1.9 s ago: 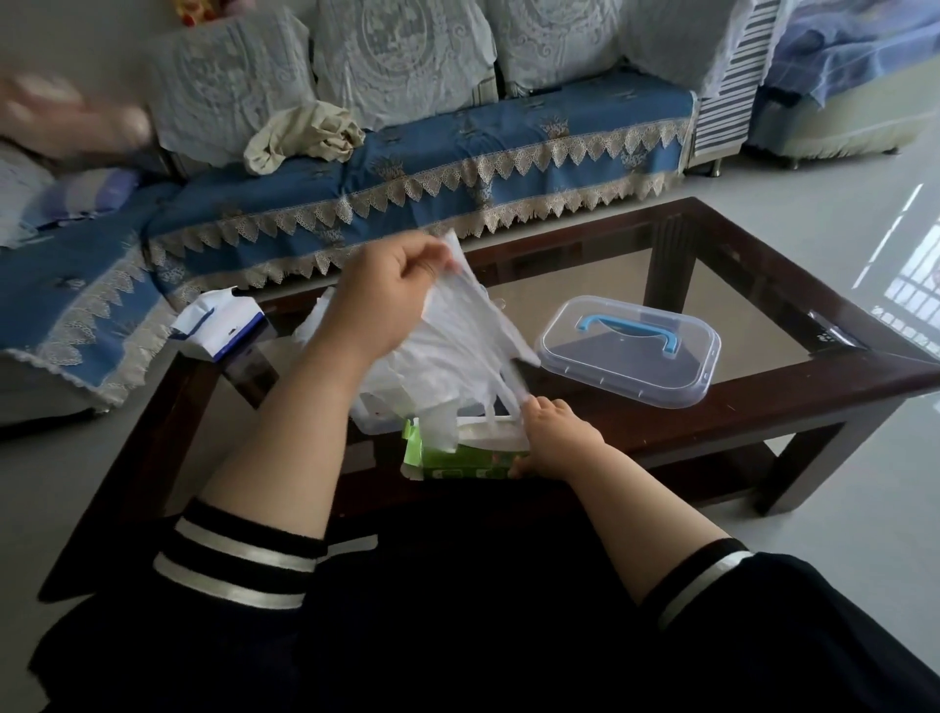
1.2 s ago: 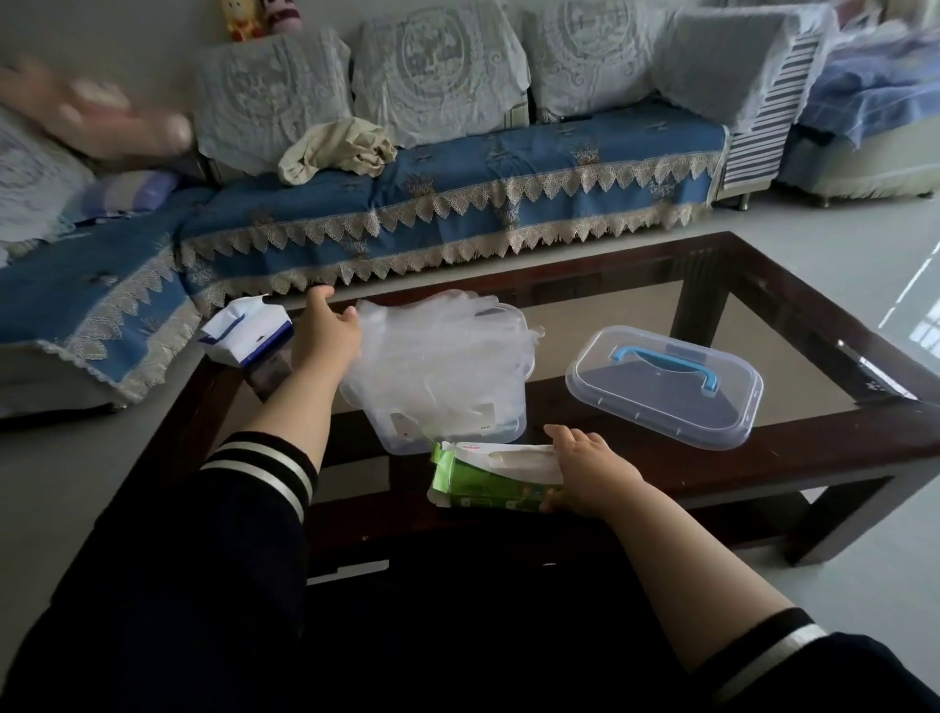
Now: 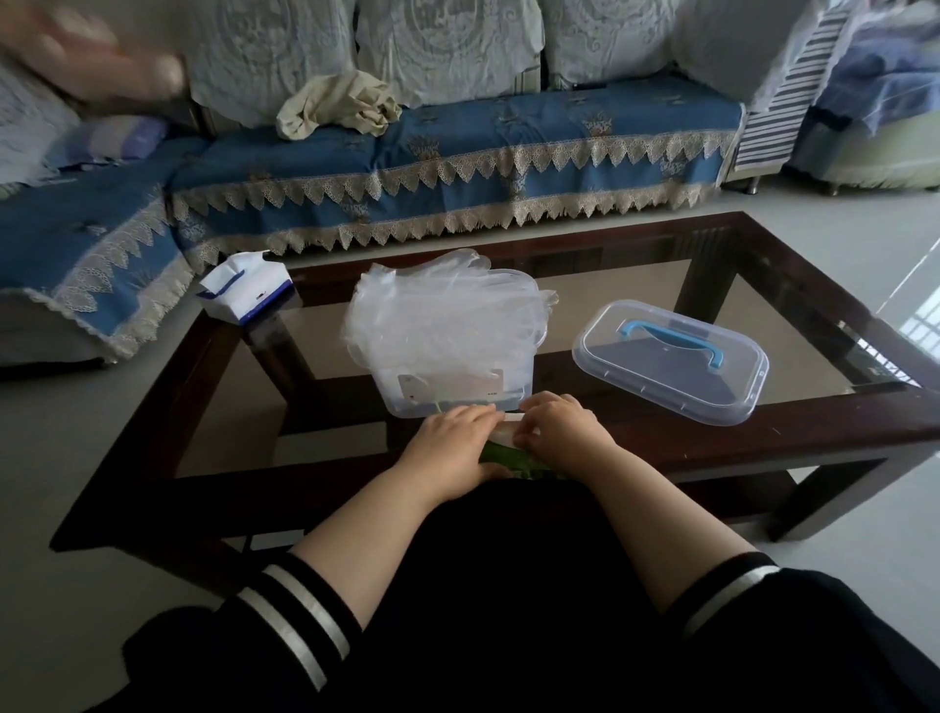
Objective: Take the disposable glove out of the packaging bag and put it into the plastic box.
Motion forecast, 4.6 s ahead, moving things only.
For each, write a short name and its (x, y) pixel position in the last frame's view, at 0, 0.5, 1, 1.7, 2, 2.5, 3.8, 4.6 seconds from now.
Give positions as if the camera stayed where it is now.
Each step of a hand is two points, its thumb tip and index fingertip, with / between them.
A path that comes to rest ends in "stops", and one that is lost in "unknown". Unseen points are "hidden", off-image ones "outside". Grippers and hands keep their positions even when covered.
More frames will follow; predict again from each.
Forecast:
clear disposable glove: hidden (516, 427) (529, 405) (548, 334) (542, 334) (578, 305) (441, 300) hidden
left hand: (512, 462)/(507, 403) (495, 466)/(501, 403) (486, 466)/(493, 426) (508, 225)/(516, 312) (564, 269)/(516, 269) (545, 237)/(557, 235) (415, 275)/(404, 240) (417, 349)/(429, 326)
right hand: (514, 434)/(514, 433) (521, 400)/(522, 407) (536, 384)/(536, 388) (570, 350)/(564, 339) (565, 343)/(562, 332) (568, 337)/(635, 285) (484, 288)/(504, 251) (473, 352)/(477, 325)

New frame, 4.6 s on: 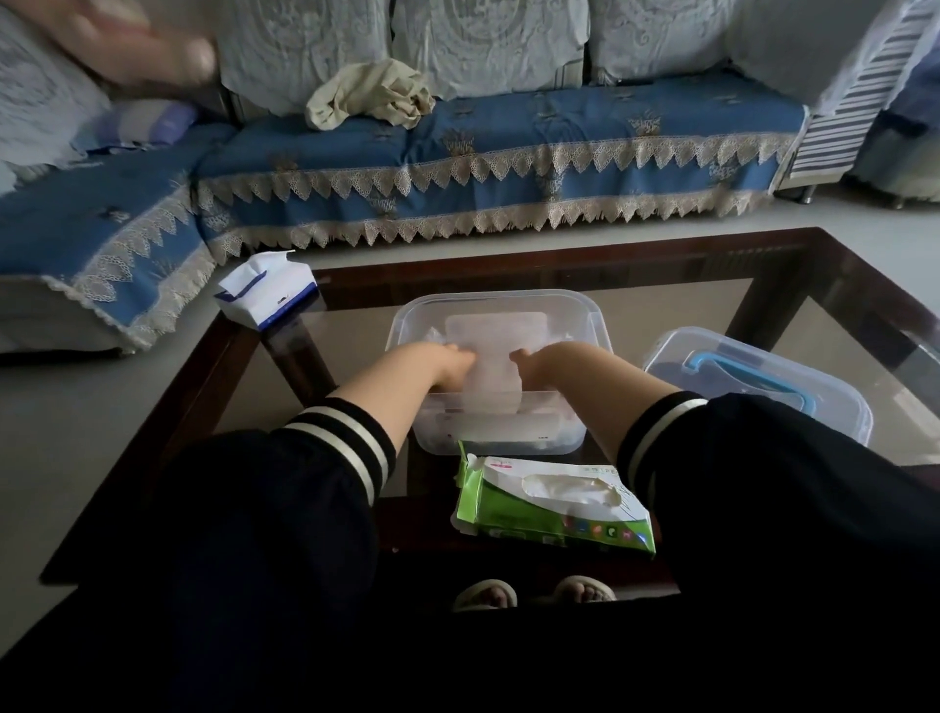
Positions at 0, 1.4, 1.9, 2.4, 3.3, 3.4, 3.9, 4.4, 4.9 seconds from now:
green and white glove package: (552, 504) (546, 511) (559, 515) (557, 516) (551, 525) (551, 525) (546, 523) (530, 520) (528, 508)
clear disposable glove: hidden hidden (545, 483) (545, 480) (545, 451) (547, 448) (546, 457) (545, 430) (499, 294)
left hand: (455, 377)/(468, 349) (539, 530)/(541, 449) (536, 528)/(540, 453) (534, 533)/(536, 467) (541, 394)/(526, 460) (552, 420)/(542, 451) (552, 397)/(538, 407) (536, 337)/(553, 363) (414, 265)/(413, 234)
right hand: (520, 384)/(523, 350) (533, 494)/(522, 491) (542, 473)/(549, 489) (535, 468)/(538, 470) (560, 438)/(575, 420) (553, 467)/(573, 417) (553, 525)/(571, 446) (553, 521)/(565, 431) (555, 521)/(559, 429)

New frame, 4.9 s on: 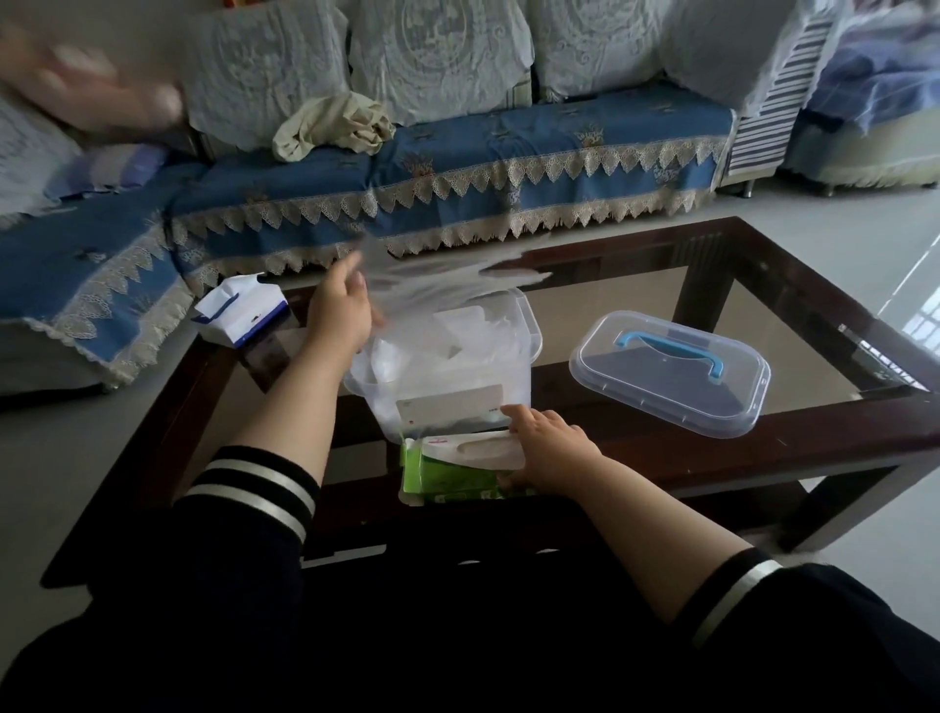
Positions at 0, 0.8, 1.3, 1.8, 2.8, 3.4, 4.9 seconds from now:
green and white glove package: (470, 468) (468, 468) (480, 467) (494, 466) (482, 474) (501, 472) (478, 463)
clear disposable glove: (438, 291) (442, 315) (442, 315) (442, 315) (442, 315) (442, 315) hidden
clear disposable glove: hidden hidden hidden (498, 444) hidden (507, 375) (450, 330)
left hand: (357, 270)/(356, 245) (410, 311)/(410, 305) (483, 482)/(472, 419) (480, 483)/(473, 429) (488, 499)/(476, 434) (488, 493)/(477, 446) (398, 302)/(387, 275)
right hand: (498, 480)/(500, 403) (485, 452)/(491, 426) (483, 449)/(480, 449) (495, 422)/(496, 423) (465, 452)/(474, 447) (537, 355)/(526, 362) (494, 377)/(511, 368)

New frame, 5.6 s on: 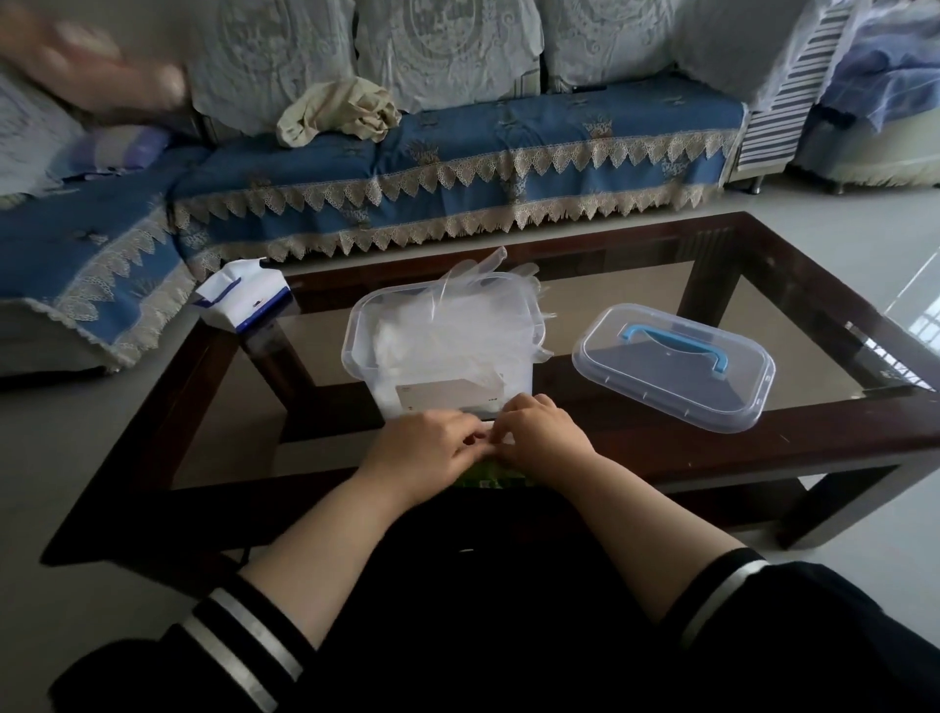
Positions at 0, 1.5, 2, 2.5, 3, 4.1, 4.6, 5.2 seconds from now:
green and white glove package: (489, 462) (481, 457) (473, 494) (473, 494) (473, 494) (477, 486) (469, 471) (470, 466)
clear disposable glove: hidden (477, 412) (473, 423) (479, 422) (467, 424) (486, 444) (466, 350) (462, 286)
left hand: (496, 436)/(488, 419) (463, 466)/(464, 428) (428, 370)/(457, 423) (461, 432)/(446, 383) (411, 350)/(432, 372) (484, 413)/(480, 411) (461, 308)/(473, 234) (431, 309)/(394, 249)
right hand: (481, 442)/(484, 435) (497, 388)/(494, 384) (492, 406)/(501, 414) (501, 392)/(501, 410) (481, 424)/(480, 428) (491, 508)/(498, 410) (504, 500)/(508, 417) (505, 497)/(501, 403)

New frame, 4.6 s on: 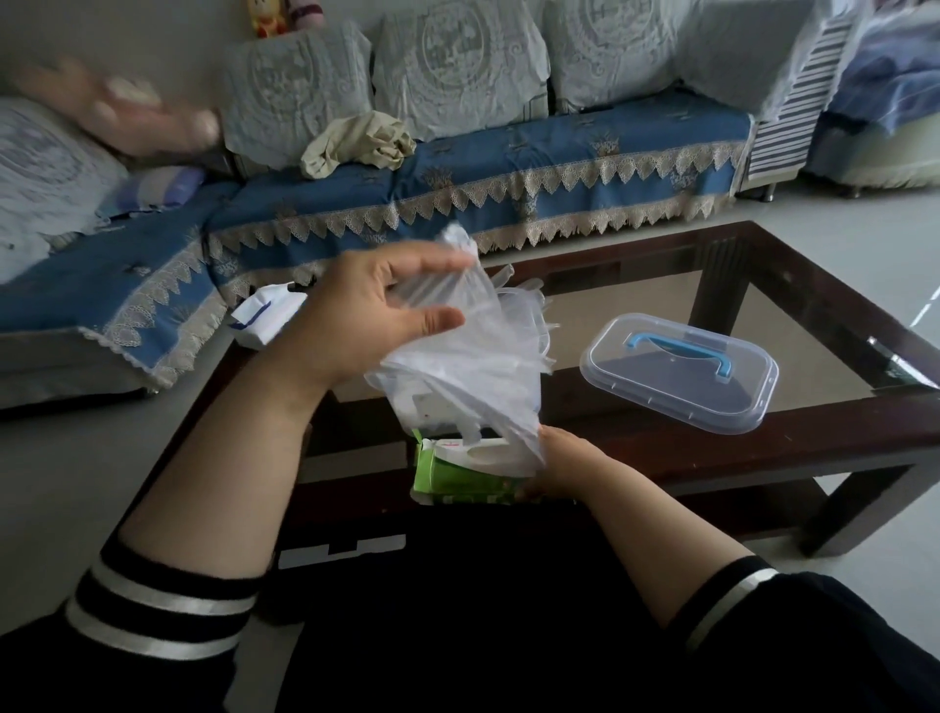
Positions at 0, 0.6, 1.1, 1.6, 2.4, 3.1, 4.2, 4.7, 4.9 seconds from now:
green and white glove package: (479, 470) (480, 467) (478, 462) (491, 467) (494, 475) (513, 464) (513, 475) (499, 471) (500, 468)
clear disposable glove: (470, 356) (471, 300) (467, 323) stops
clear disposable glove: hidden hidden hidden hidden hidden (497, 421) (520, 431) stops
left hand: (461, 318)/(470, 255) (442, 323)/(408, 270) (438, 331)/(403, 303) (487, 473)/(484, 415) (500, 486)/(484, 427) (500, 470)/(497, 437) (507, 438)/(486, 424) (503, 407)/(506, 417) (500, 415)/(497, 423)
right hand: (513, 499)/(516, 422) (515, 496)/(510, 409) (507, 490)/(506, 411) (491, 456)/(480, 448) (489, 454)/(491, 445) (507, 401)/(508, 405) (529, 398)/(533, 397) (514, 487)/(533, 420) (522, 487)/(531, 421)

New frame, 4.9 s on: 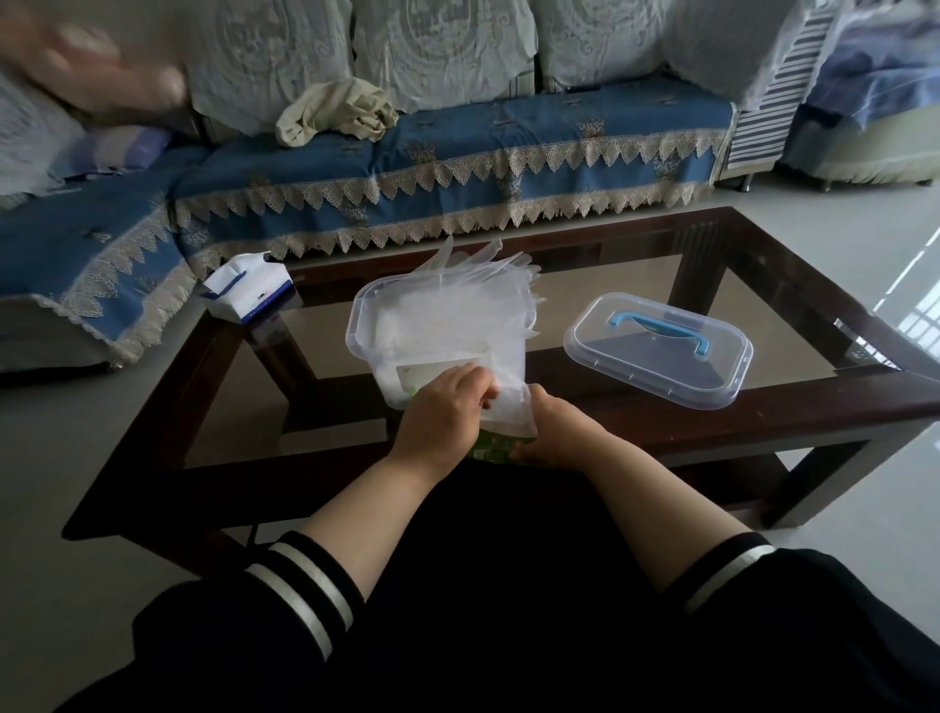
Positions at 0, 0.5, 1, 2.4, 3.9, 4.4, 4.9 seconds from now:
clear disposable glove: (504, 403) (477, 379) (469, 368) (473, 280) (457, 288) stops
left hand: (489, 385)/(485, 393) (418, 340)/(431, 348) (390, 299)/(405, 238) (387, 280)/(415, 229) (493, 449)/(478, 388) (485, 450)/(480, 402) (488, 452)/(485, 428)
right hand: (508, 458)/(517, 394) (521, 454)/(520, 394) (532, 435)/(518, 392) (594, 295)/(601, 278) (488, 418)/(491, 416) (504, 389)/(509, 393) (484, 376)/(481, 381)

